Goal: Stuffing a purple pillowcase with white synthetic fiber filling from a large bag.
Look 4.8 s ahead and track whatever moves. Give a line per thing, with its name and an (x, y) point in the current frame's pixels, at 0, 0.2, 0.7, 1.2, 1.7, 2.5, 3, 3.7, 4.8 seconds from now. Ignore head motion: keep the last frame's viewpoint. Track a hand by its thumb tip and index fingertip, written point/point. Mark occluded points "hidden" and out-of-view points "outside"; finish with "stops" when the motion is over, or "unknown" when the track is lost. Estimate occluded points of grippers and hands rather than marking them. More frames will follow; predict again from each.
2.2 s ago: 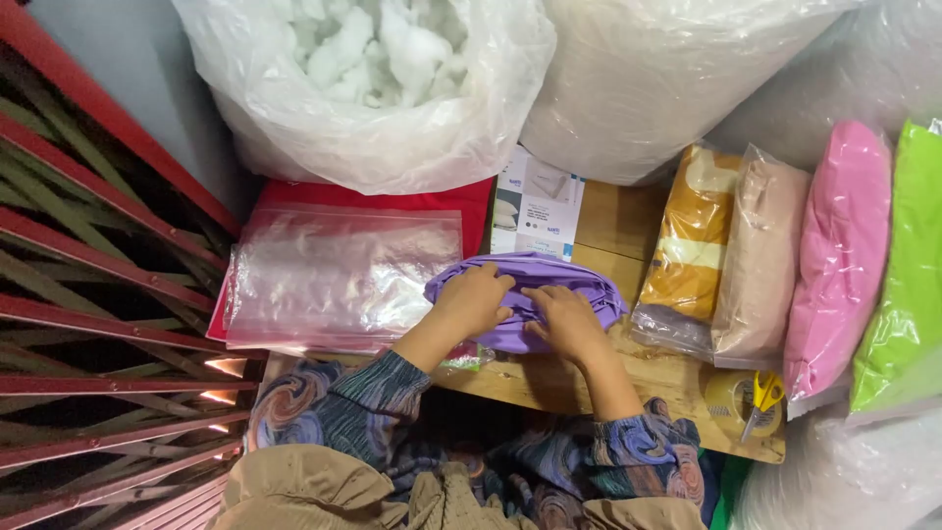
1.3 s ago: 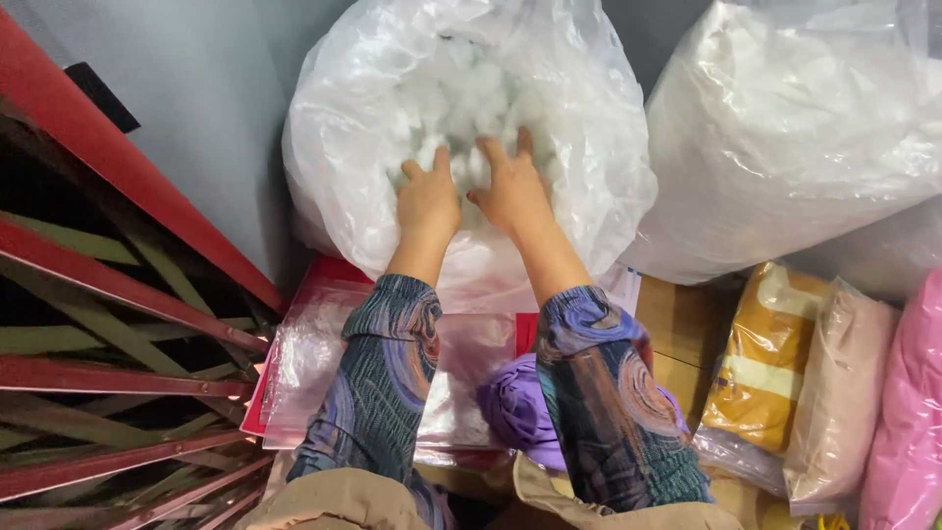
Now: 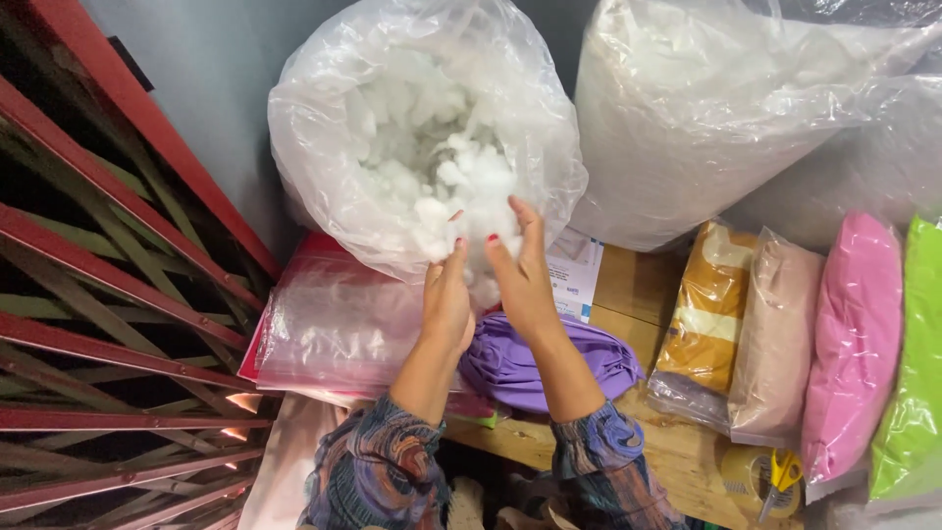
clump of white fiber filling: (477, 221) (482, 253) (542, 282) (535, 282) (575, 299) (573, 309) (506, 247) (585, 275) (572, 332)
left hand: (456, 246)/(462, 250) (456, 256)/(477, 251) (492, 277)/(486, 255) (521, 294)/(527, 298) (530, 280)/(537, 277) (493, 239)/(512, 235) (484, 254)/(468, 220) (511, 265)/(481, 229) (574, 338)/(561, 308)
right hand: (491, 233)/(510, 193) (481, 281)/(481, 239) (580, 297)/(596, 279) (515, 312)/(550, 279) (572, 320)/(593, 291) (579, 329)/(600, 298) (523, 259)/(531, 231) (580, 299)/(606, 271) (584, 343)/(592, 313)

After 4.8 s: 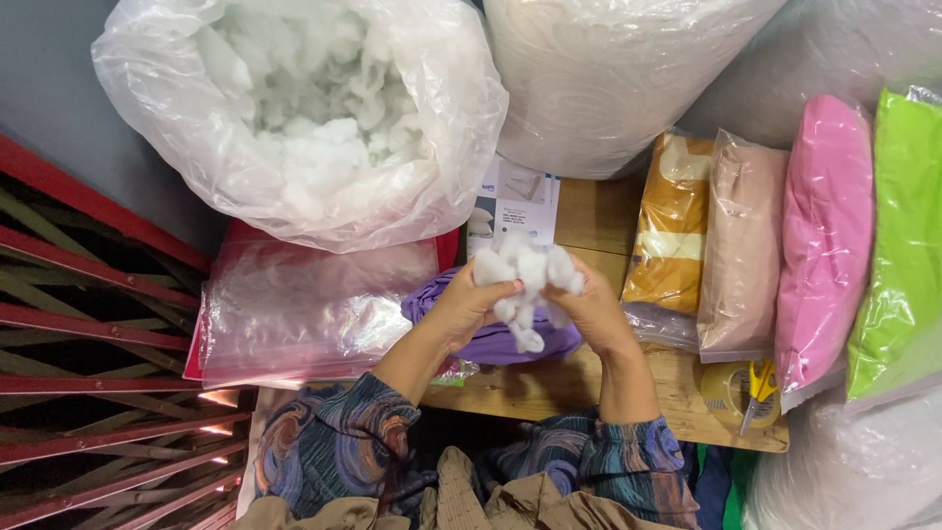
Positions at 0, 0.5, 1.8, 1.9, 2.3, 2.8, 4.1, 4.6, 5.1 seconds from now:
clump of white fiber filling: (524, 280) (514, 279) (511, 274) (512, 277) (506, 286) (513, 285) (477, 278) (466, 269) (467, 266)
left hand: (524, 286)/(511, 256) (511, 282)/(500, 259) (498, 280)/(489, 254) (496, 280)/(488, 256) (494, 290)/(490, 265) (516, 302)/(507, 274) (489, 269)/(477, 242) (486, 262)/(481, 238) (486, 265)/(484, 237)
right hand: (538, 290)/(544, 256) (540, 277)/(544, 261) (544, 287)/(550, 272) (553, 292)/(559, 276) (557, 301)/(550, 282) (537, 284)/(543, 258) (534, 304)/(519, 292) (516, 306)/(509, 299) (496, 286)/(494, 275)

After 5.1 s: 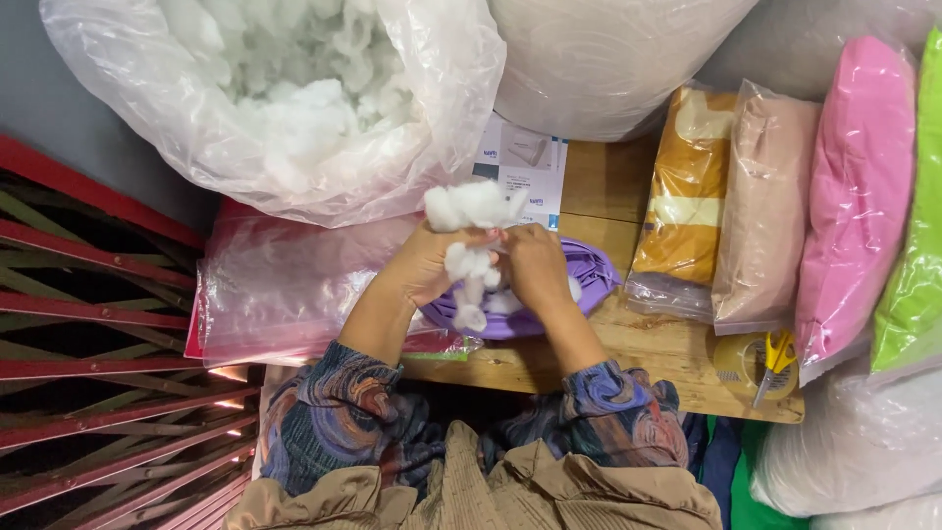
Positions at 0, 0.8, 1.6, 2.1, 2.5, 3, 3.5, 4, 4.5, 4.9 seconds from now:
clump of white fiber filling: (474, 238) (465, 233) (491, 240) (507, 241) (529, 241) (531, 254) (529, 260) (529, 262) (528, 271) (514, 284)
left hand: (493, 238)/(490, 207) (485, 228)/(474, 199) (506, 226)/(495, 207) (518, 225)/(504, 210) (530, 257)/(530, 254) (516, 277)/(523, 249) (509, 269)/(511, 235) (516, 281)/(520, 256) (480, 270)/(482, 236) (502, 297)/(523, 286)
right hand: (504, 260)/(503, 248) (494, 291)/(485, 271) (550, 267)/(553, 260) (545, 258)/(542, 244) (551, 252)/(555, 214) (540, 271)/(549, 227) (561, 265)/(564, 239) (537, 268)/(542, 237) (573, 277)/(580, 253) (536, 279)/(525, 277)

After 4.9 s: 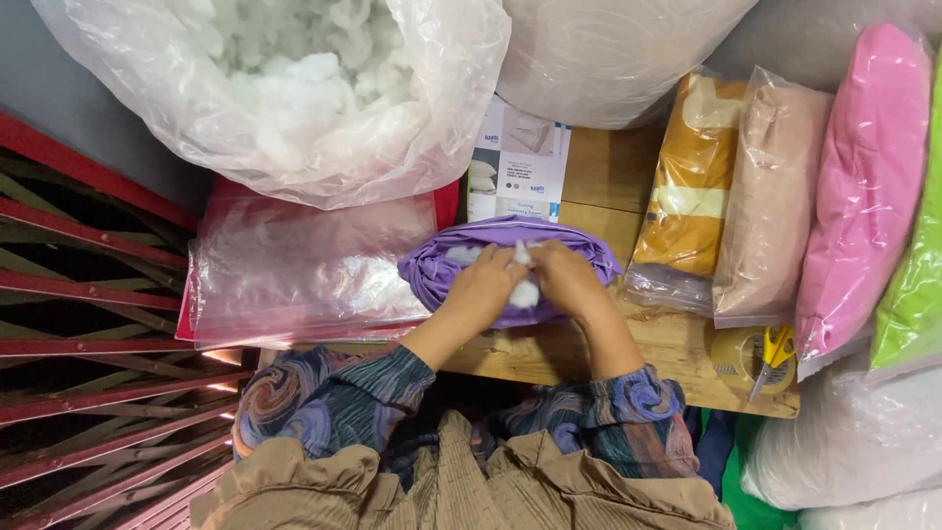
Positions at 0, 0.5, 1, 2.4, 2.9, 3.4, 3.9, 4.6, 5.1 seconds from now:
clump of white fiber filling: hidden hidden hidden hidden hidden hidden hidden (354, 124) (526, 237)
left hand: (500, 283)/(521, 273) (479, 290)/(491, 284) (502, 266)/(506, 235) (479, 286)/(486, 270) (477, 285)/(476, 275) (502, 294)/(503, 279) (335, 132)/(328, 110) (365, 159)/(332, 92) (491, 229)/(501, 225)
right hand: (534, 266)/(523, 264) (553, 283)/(538, 242) (548, 249)/(535, 237) (546, 269)/(544, 252) (548, 279)/(544, 258) (541, 268)/(531, 253) (443, 228)/(429, 198) (379, 142)/(360, 123) (577, 211)/(585, 190)

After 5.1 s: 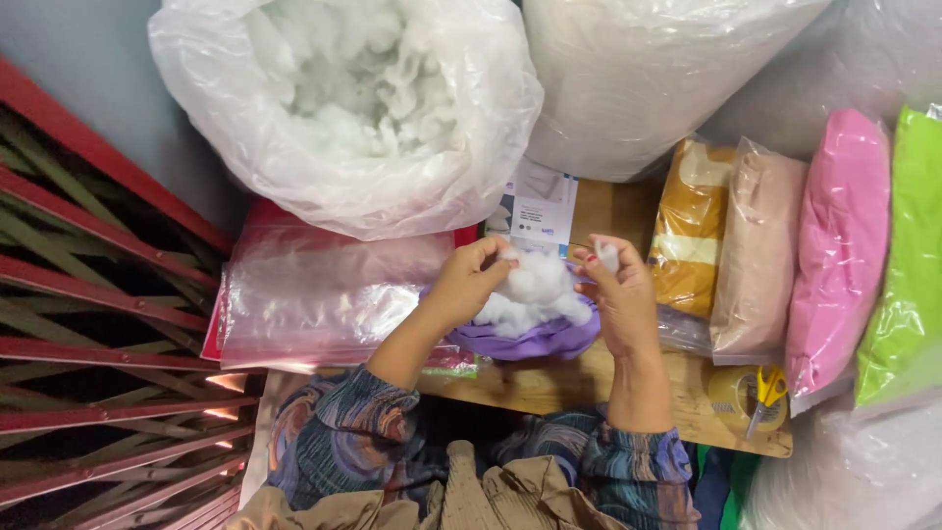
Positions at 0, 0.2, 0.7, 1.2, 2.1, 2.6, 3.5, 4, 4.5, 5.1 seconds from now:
clump of white fiber filling: (542, 274) (568, 260) (585, 245) (570, 248) (553, 252) (583, 257) (576, 282) (592, 271) (577, 276) (582, 280)
left hand: (511, 265)/(520, 263) (517, 264)/(523, 266) (546, 273)/(526, 249) (521, 287)/(528, 273) (519, 279)/(528, 240) (504, 282)/(522, 256) (537, 298)/(547, 276) (522, 270)/(530, 250) (541, 296)/(556, 279) (529, 310)/(536, 298)
right hand: (588, 254)/(594, 237) (568, 274)/(562, 231) (553, 283)/(556, 263) (567, 276)/(572, 261) (549, 294)/(549, 261) (613, 271)/(617, 265) (541, 319)/(540, 284) (596, 286)/(604, 285) (546, 310)/(554, 280) (570, 308)/(574, 281)

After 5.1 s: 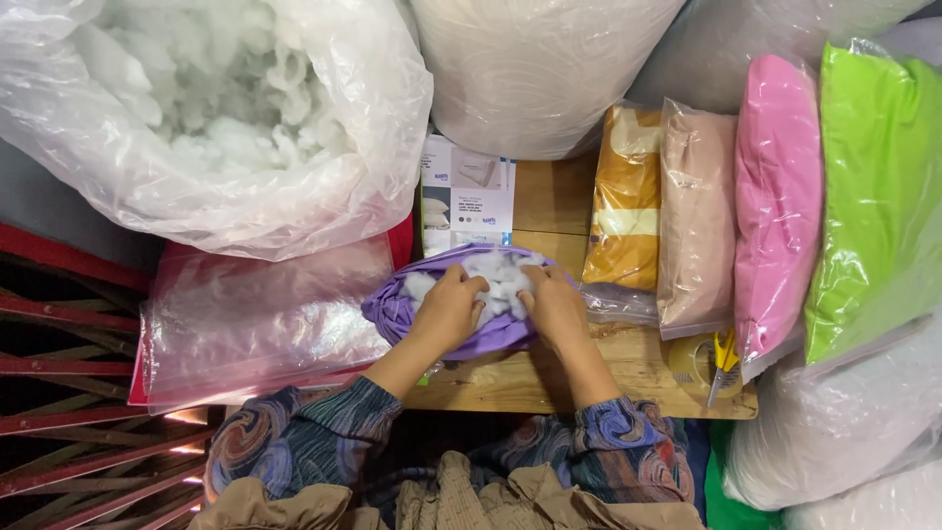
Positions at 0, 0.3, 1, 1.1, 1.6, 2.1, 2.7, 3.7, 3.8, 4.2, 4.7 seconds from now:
purple pillowcase: (471, 302) (467, 297) (463, 304) (458, 303) (470, 300) (454, 309) (467, 302) (429, 313) stops
clump of white fiber filling: (493, 280) (480, 278) (449, 297) (449, 297) (449, 297) (449, 297) (474, 294) (422, 309) (422, 309) hidden hidden
left hand: (478, 306)/(484, 292) (484, 326)/(494, 315) (402, 287)/(403, 274) (393, 288)/(392, 274) (404, 300)/(401, 287) (418, 300)/(417, 291) (450, 327)/(451, 316) (400, 252)/(403, 236) (345, 207)/(346, 193) (156, 72)/(144, 101) (108, 52)/(160, 77)
right hand: (523, 296)/(524, 268) (503, 296)/(493, 266) (519, 288)/(514, 270) (501, 285)/(496, 270) (425, 322)/(411, 312) (496, 280)/(487, 261) (505, 309)/(486, 281) (416, 276)/(403, 247) (375, 251)/(360, 226) (168, 33)/outside (232, 118)/(233, 115)

